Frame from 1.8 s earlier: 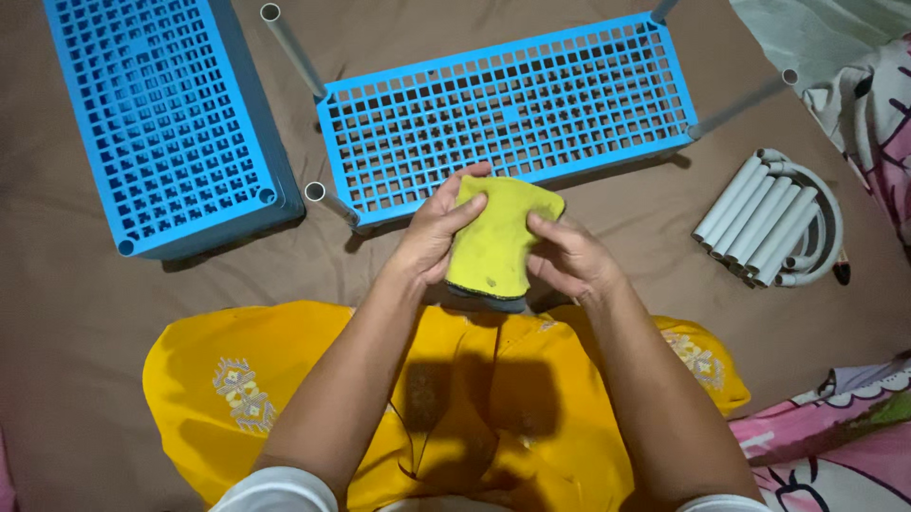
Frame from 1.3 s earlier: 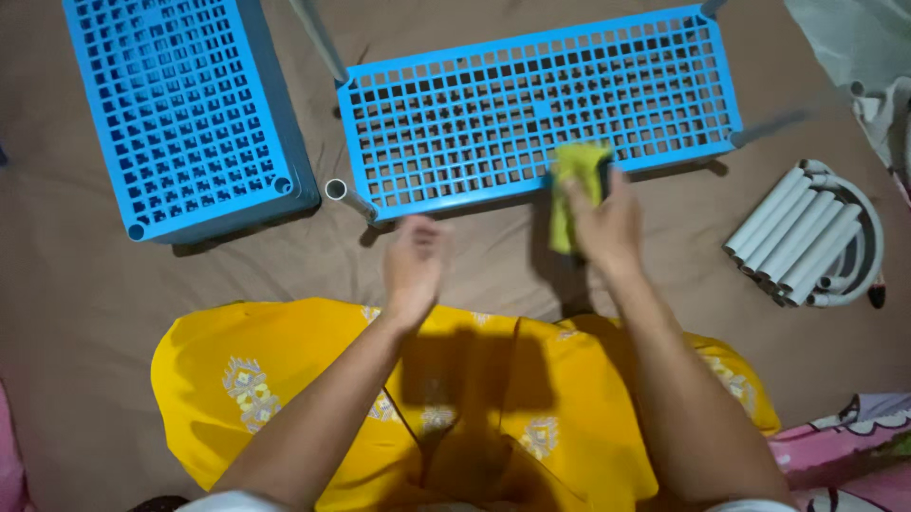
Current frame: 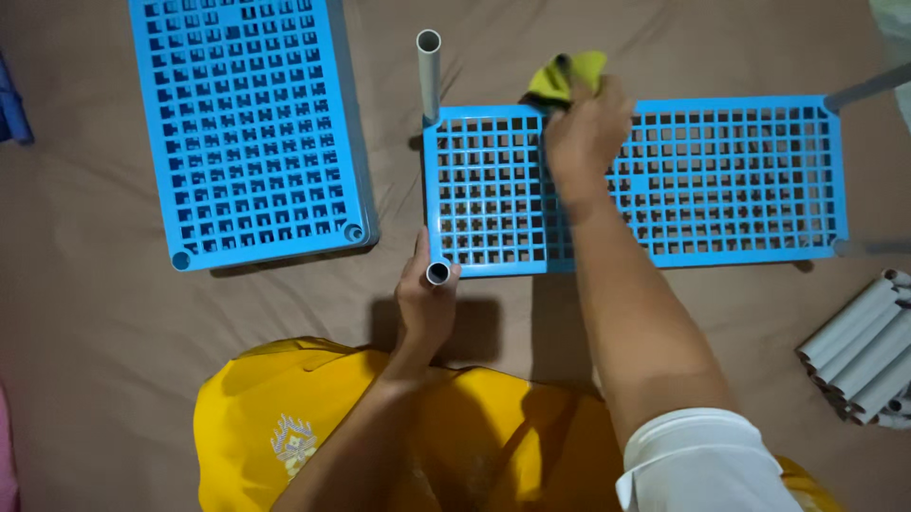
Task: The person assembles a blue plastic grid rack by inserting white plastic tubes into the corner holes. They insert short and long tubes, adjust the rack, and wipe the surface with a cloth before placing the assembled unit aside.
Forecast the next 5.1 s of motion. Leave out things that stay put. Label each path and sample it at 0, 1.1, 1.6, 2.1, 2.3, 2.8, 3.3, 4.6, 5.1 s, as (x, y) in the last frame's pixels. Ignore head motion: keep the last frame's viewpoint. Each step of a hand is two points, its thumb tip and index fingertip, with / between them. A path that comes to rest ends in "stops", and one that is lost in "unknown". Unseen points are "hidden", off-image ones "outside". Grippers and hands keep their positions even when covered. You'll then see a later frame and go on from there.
yellow and dark gray cloth: (567, 80) (468, 206) (573, 219) (683, 218) (567, 214) (480, 224) (476, 153) (699, 225) (677, 172)
blue grid shelf with white tubes: (638, 183) (636, 181) (631, 179) (633, 177) (638, 175) (635, 202) (633, 223) (618, 209) (610, 204)
left hand: (455, 267)/(425, 228) (447, 261)/(424, 214) (462, 265)/(456, 268) (472, 255)/(482, 247) (474, 254)/(488, 248) (466, 275)/(477, 269) (470, 281)/(472, 270) (541, 250)/(533, 203) (545, 248)/(519, 198)
right hand: (557, 112)/(569, 78) (483, 234)/(481, 205) (568, 240)/(585, 214) (669, 238)/(696, 218) (568, 249)/(578, 217) (495, 254)/(495, 212) (474, 187)/(487, 144) (692, 250)/(714, 214) (667, 183)/(690, 184)

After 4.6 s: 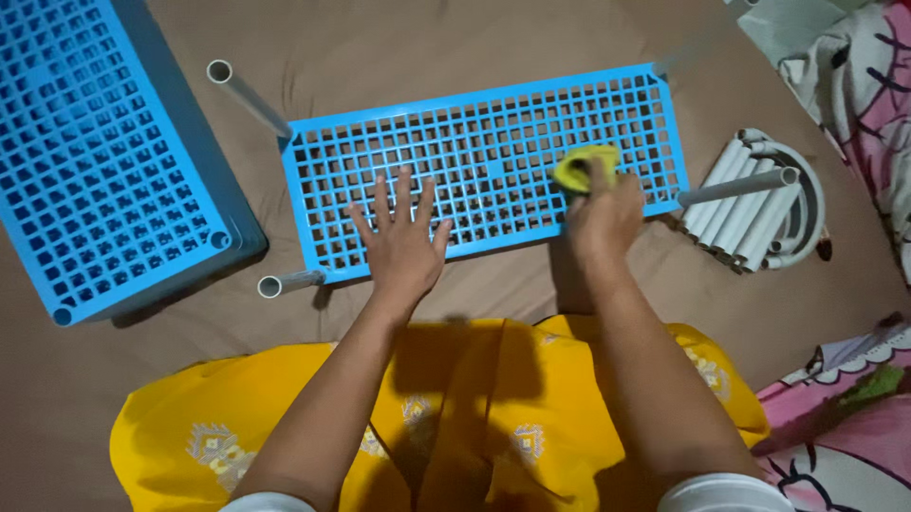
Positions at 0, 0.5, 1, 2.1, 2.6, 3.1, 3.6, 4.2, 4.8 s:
yellow and dark gray cloth: (584, 168) (558, 116) (603, 68) (574, 217) (731, 262) (716, 355) stops
blue grid shelf with white tubes: (494, 169) (486, 166) (490, 162) (491, 175) (487, 172) (474, 170) (459, 199) (454, 107) (404, 100)
left hand: (449, 226)/(429, 183) (453, 223)/(416, 181) (449, 224)/(413, 185) (450, 223)/(412, 183) (467, 240)/(440, 195) (388, 256)/(387, 265) (378, 250)/(352, 242) (404, 171)/(362, 139) (378, 238)/(365, 184)
right hand: (586, 192)/(596, 155) (552, 135)/(574, 132) (589, 116)/(600, 76) (562, 225)/(566, 201) (698, 275)/(720, 255) (681, 222)/(707, 204) (662, 240)/(654, 251) (637, 199)/(616, 190) (452, 264)/(441, 268)

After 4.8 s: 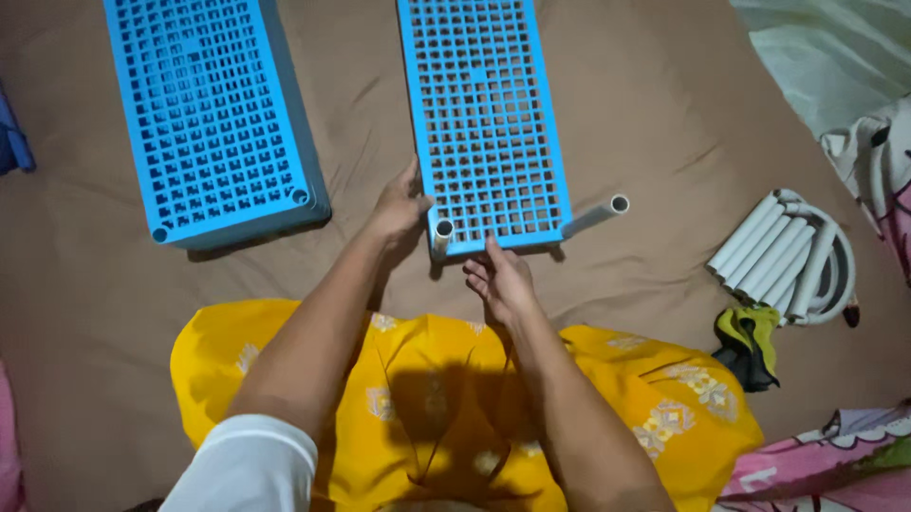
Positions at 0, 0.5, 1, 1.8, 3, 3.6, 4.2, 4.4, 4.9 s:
blue grid shelf with white tubes: (478, 77) (474, 70) (491, 90) (491, 90) (491, 90) (491, 90) (469, 64) (427, 61) (434, 71)
blue grid shelf without tubes: (198, 68) (198, 68) (198, 68) (237, 27) (294, 4) (663, 12) (687, 76) (656, 84) (611, 91)
left hand: (432, 204)/(428, 157) (431, 227)/(424, 202) (282, 165)/(269, 152) (242, 176)/(238, 165) (268, 154)/(253, 128) (433, 148)/(400, 127) (408, 165)/(399, 166) (399, 136)/(374, 134) (441, 160)/(406, 134)
right hand: (494, 237)/(483, 242) (493, 234)/(492, 256) (395, 219)/(398, 232) (358, 161)/(364, 139) (402, 141)/(461, 72) (708, 139)/(721, 71) (684, 192)/(703, 170) (635, 211)/(649, 199) (584, 222)/(590, 221)

